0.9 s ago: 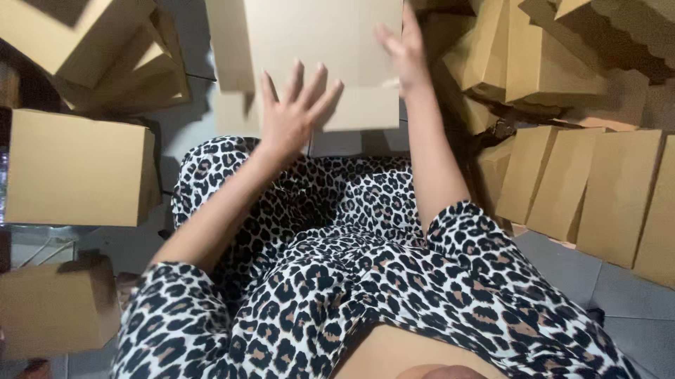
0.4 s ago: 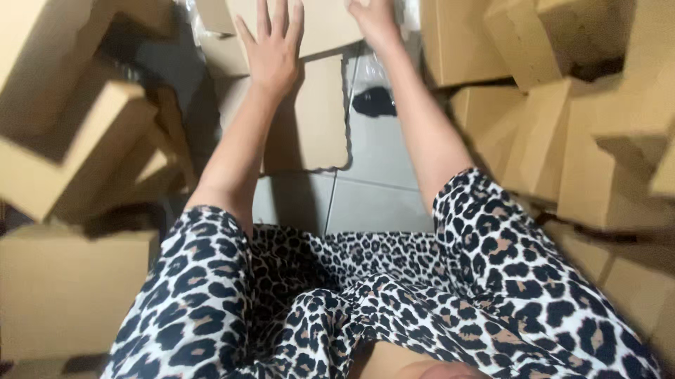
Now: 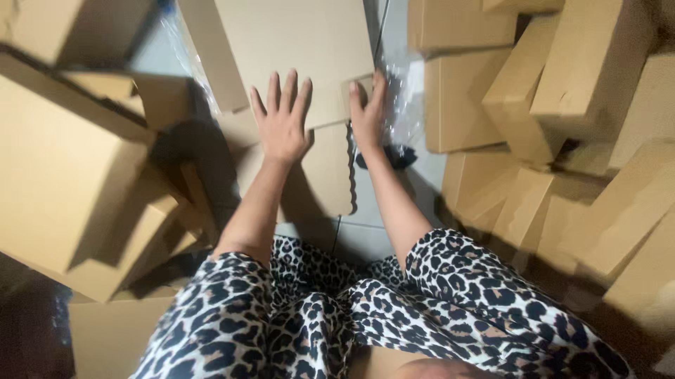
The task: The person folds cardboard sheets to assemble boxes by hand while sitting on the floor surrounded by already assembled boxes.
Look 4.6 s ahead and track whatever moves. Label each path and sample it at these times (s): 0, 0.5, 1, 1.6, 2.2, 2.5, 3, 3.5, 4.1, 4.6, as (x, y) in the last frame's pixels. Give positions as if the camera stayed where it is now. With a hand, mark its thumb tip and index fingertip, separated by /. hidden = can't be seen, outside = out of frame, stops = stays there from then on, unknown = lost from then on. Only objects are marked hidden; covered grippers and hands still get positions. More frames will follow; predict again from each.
flat die-cut cardboard box sheet: (301, 47) (294, 20) outside outside (367, 104) (365, 129) (366, 156) (389, 191) (408, 180) (395, 225)
left hand: (299, 125)/(306, 79) (302, 133)/(310, 91) (306, 144)/(318, 101) (350, 152)/(368, 104) (364, 210)/(378, 173) (357, 235)/(367, 206) (373, 247)/(383, 223) (393, 261)/(400, 231) (402, 225)/(406, 212) (416, 284)/(404, 282)
right hand: (353, 86)/(376, 71) (352, 102)/(370, 98) (361, 116)/(378, 116) (410, 115)/(429, 112) (438, 178)/(449, 161) (422, 215)/(427, 198) (428, 225)/(447, 201) (449, 242)/(454, 213) (483, 201)/(471, 174) (426, 263)/(459, 212)

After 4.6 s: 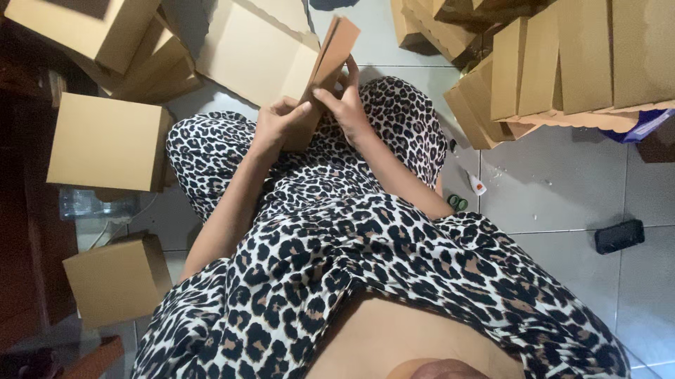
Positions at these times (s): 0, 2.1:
right hand: (314, 91)/(349, 52) (337, 81)/(367, 34)

